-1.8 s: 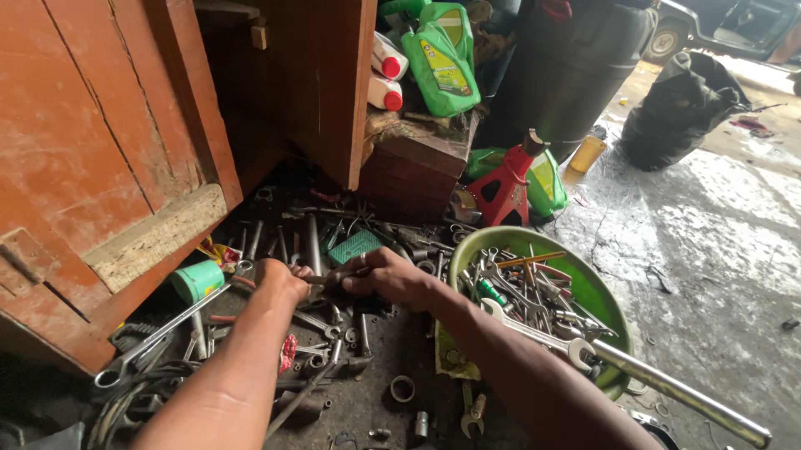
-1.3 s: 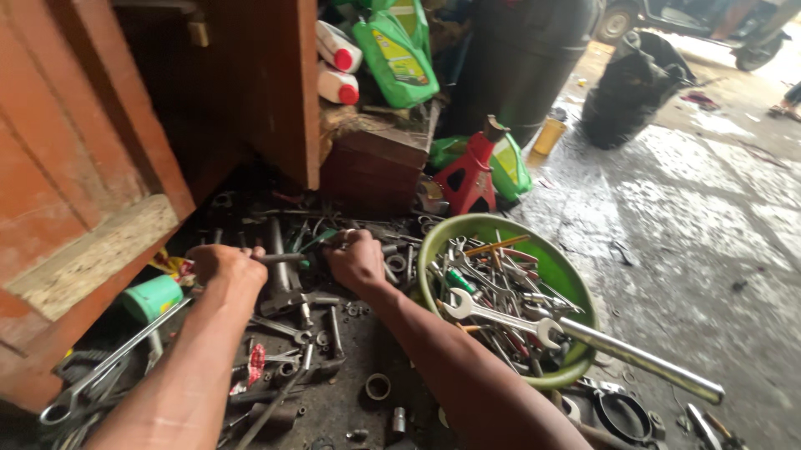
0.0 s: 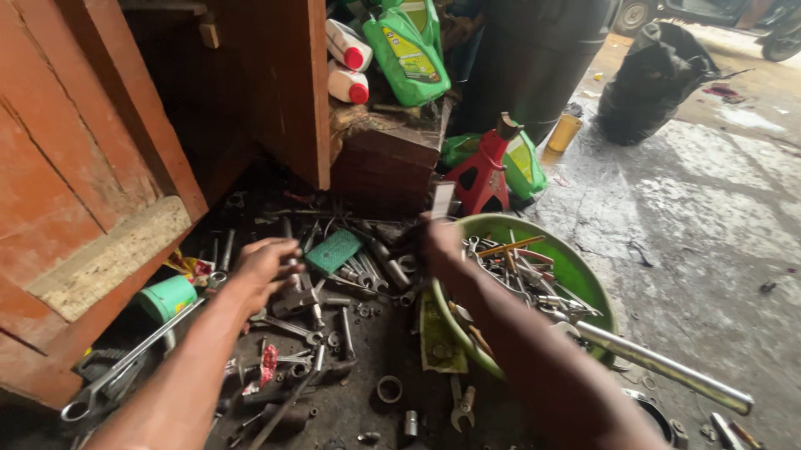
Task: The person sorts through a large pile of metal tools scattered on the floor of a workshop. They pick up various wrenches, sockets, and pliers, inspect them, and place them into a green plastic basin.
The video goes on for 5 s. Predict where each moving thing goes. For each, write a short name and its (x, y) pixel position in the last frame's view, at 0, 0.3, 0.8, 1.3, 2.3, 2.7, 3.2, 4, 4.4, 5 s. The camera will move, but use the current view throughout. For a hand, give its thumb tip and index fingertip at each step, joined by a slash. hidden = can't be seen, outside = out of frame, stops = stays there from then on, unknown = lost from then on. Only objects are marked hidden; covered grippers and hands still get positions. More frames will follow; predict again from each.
dark greasy rag: (413, 240) (444, 272) (377, 282) (366, 288) (378, 252) (324, 261) (329, 261) (348, 303) (319, 289) (333, 332)
slim steel socket bar: (442, 202) (544, 244) stops
large T-shaped socket wrench: (294, 250) (294, 250) (294, 250) (314, 218) (289, 309) (264, 301) (274, 286) (374, 334) (379, 308) (345, 372)
left hand: (295, 243)/(296, 249) (281, 289)/(280, 294) (303, 323)/(295, 294) (301, 315)/(309, 290) (290, 232)/(285, 254) (290, 218)/(301, 243) (303, 225)/(307, 250) (347, 224)/(323, 263) (309, 247)/(305, 279) (316, 247)/(297, 281)
right hand: (440, 210)/(430, 223) (446, 245)/(451, 258) (367, 286)/(372, 281) (357, 284)/(363, 284) (380, 227)/(384, 230) (322, 229)/(314, 248) (334, 283)/(342, 245) (317, 278)/(316, 270) (328, 289)/(329, 275) (312, 325)/(314, 329)

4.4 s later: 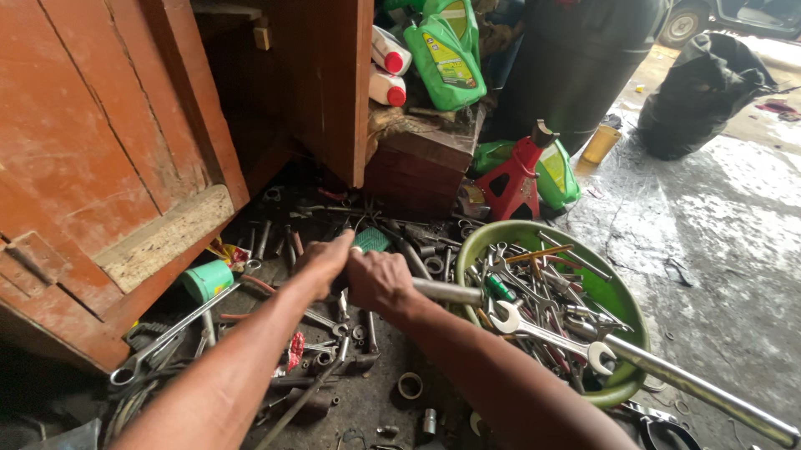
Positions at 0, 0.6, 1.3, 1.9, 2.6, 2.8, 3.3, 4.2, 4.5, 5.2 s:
dark greasy rag: (354, 278) (366, 318) (383, 264) (413, 300) (410, 284) (376, 269) (390, 286) (434, 245) (378, 251) (435, 267)
large T-shaped socket wrench: (423, 288) (410, 321) (354, 253) (336, 256) (375, 223) (328, 238) (299, 262) (284, 283) (336, 269) (379, 264)
left hand: (346, 238)/(341, 268) (356, 237)/(336, 268) (332, 201)/(324, 236) (305, 204)/(291, 229) (364, 239)/(350, 257) (353, 220)/(350, 246) (328, 239)/(324, 252) (300, 292)/(294, 289) (313, 291)/(313, 280) (352, 282)/(353, 277)
right hand: (363, 278)/(365, 265) (348, 309)/(348, 314) (399, 279)/(401, 268) (399, 301)/(400, 293) (391, 280)/(402, 270) (386, 288)/(390, 272) (358, 288)/(360, 294) (437, 249)/(439, 226) (378, 278)/(380, 254) (428, 231)/(417, 243)

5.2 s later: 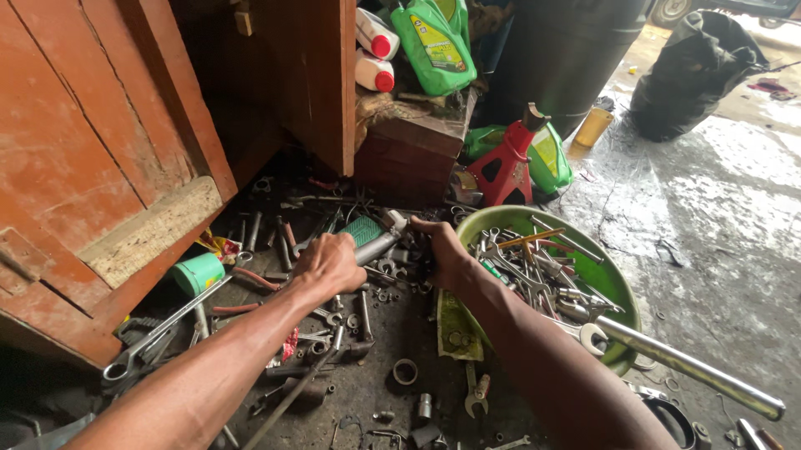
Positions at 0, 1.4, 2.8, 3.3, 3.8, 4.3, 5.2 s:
dark greasy rag: (422, 254) (413, 234) (400, 247) (407, 261) (417, 255) (480, 244) (497, 264)
large T-shaped socket wrench: (365, 252) (359, 313) (364, 301) (375, 294) (367, 295) (394, 261) (495, 267)
left hand: (339, 272)/(340, 266) (409, 294)/(399, 293) (363, 327)/(362, 316) (357, 327)/(368, 300) (359, 300)/(372, 291) (386, 259)/(396, 251) (452, 304)/(448, 298)
right hand: (414, 218)/(404, 230) (405, 215)/(420, 221) (379, 245)/(402, 259) (411, 247)/(408, 245) (403, 242)/(423, 263) (484, 225)/(487, 228) (487, 271)/(503, 269)

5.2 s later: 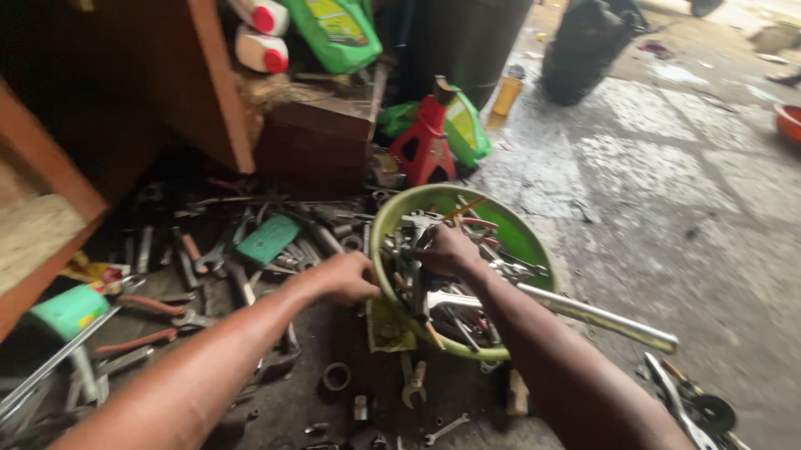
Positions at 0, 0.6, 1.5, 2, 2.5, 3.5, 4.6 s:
dark greasy rag: (423, 244) (343, 260) (332, 284) (321, 284) (255, 262) (286, 260) (251, 297)
silver locking pliers: (243, 285) (243, 285) (248, 275) (231, 269) (233, 228) (203, 284) (245, 270)
left hand: (380, 293)/(376, 287) (202, 329)/(205, 324) (269, 303)/(256, 304) (230, 292)/(233, 296) (257, 286)/(254, 297) (232, 301)/(245, 269) (213, 252)/(273, 271)
right hand: (414, 253)/(431, 248) (334, 260)/(339, 257) (322, 285)/(331, 279) (301, 272)/(325, 281) (237, 261)/(279, 270) (271, 231)/(277, 224) (268, 284)/(259, 275)

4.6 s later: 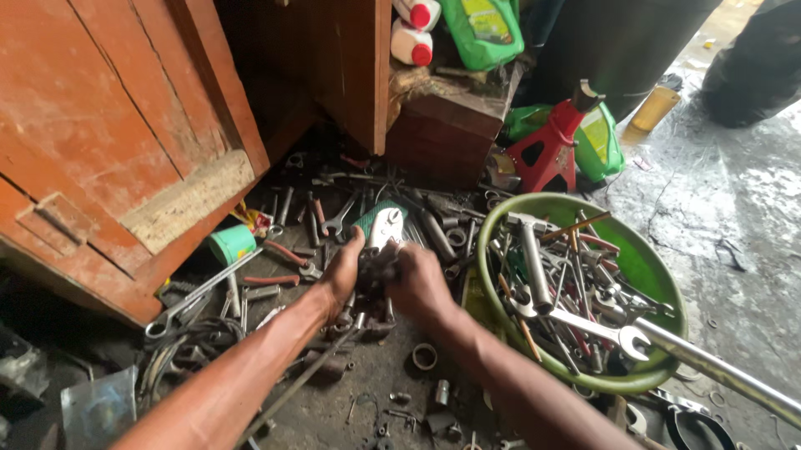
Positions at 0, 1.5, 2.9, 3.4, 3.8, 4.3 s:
dark greasy rag: (378, 269) (416, 270) (412, 248) (446, 232) (443, 242) (413, 250)
silver locking pliers: (383, 244) (421, 249) (414, 236) (398, 235) (411, 259) (412, 238)
left hand: (356, 223)/(398, 251) (396, 229)/(438, 256) (396, 220)/(431, 235) (382, 208)/(415, 237) (417, 246)/(424, 268) (402, 223)/(430, 258)
right hand: (394, 261)/(388, 251) (427, 234)/(434, 245) (412, 225)/(420, 230) (453, 214)/(460, 226) (432, 230)/(427, 236) (408, 227)/(419, 230)

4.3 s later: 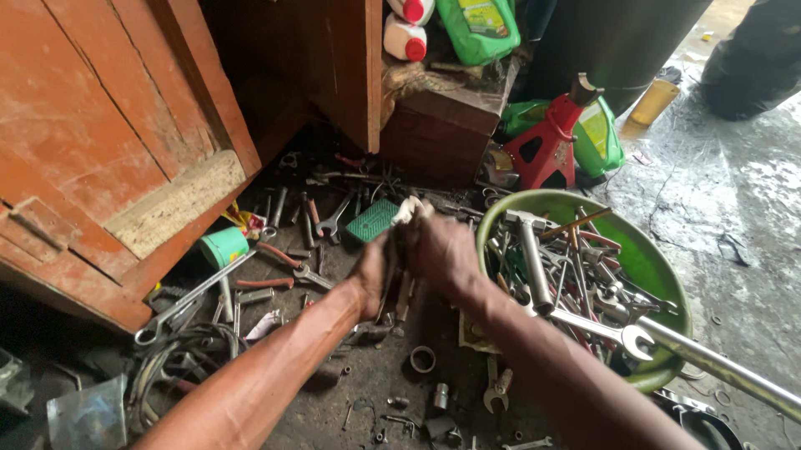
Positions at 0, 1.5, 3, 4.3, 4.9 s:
dark greasy rag: (407, 250) (416, 268) (440, 240) (603, 213) (426, 247)
silver locking pliers: (405, 238) (418, 262) (399, 290) (581, 269) (581, 269)
left hand: (396, 222)/(425, 257) (398, 234)/(437, 269) (420, 323)/(408, 322) (485, 225)/(489, 234) (381, 243)/(388, 247)
right hand: (401, 226)/(412, 229) (416, 254)/(421, 256) (423, 246)/(430, 231) (595, 219)/(600, 212) (424, 223)/(432, 239)

